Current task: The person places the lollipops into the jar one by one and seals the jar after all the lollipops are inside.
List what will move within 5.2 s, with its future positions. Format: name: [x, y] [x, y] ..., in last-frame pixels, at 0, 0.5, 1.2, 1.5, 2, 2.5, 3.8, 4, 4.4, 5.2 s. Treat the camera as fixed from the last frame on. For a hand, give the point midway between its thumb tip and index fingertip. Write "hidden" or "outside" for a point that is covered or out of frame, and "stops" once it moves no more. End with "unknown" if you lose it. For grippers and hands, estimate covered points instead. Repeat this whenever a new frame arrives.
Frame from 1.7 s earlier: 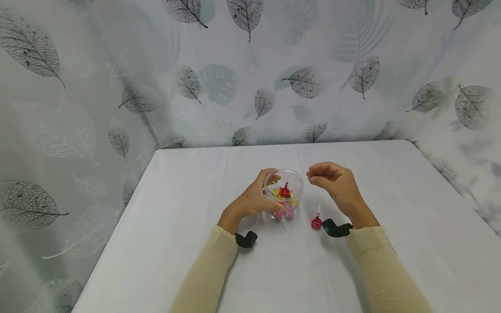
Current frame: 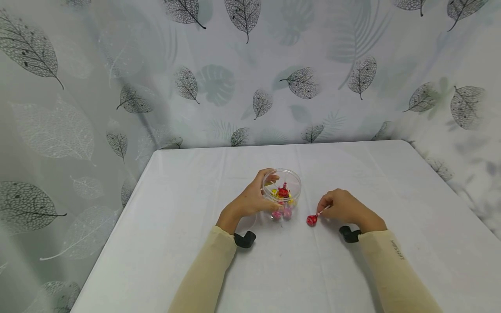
red lollipop with white stick: [313, 219] [312, 218] [313, 211] [314, 208] [315, 204] [316, 200] [312, 183] [310, 181] [303, 179] [291, 181]
right hand: [324, 215] [324, 212] [326, 206] [326, 204] [328, 199] [328, 195] [327, 180] [325, 177] [319, 175] [305, 177]

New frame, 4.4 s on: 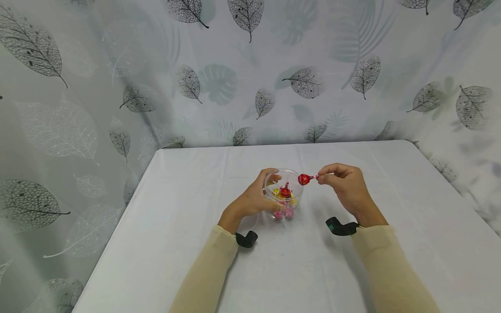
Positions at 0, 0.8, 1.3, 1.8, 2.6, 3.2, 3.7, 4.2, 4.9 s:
red lollipop with white stick: [305, 179] [293, 181] [285, 211] stops
clear round plastic jar lid: hidden hidden hidden hidden [243, 216] [244, 215] [241, 196] [239, 187] [253, 176]
left hand: [283, 188] [284, 188] [284, 188] [283, 188] [254, 212] [252, 212] [249, 194] [246, 184] [257, 177]
right hand: [321, 176] [308, 177] [306, 172] [308, 172] [305, 171] [300, 173] stops

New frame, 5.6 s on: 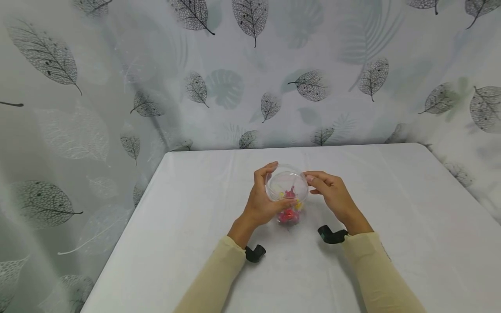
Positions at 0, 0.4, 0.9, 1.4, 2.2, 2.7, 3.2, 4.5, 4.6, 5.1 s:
right hand: [308, 176] [309, 176] [308, 177] [305, 175] [302, 177] [301, 178] [300, 179] [290, 190] stops

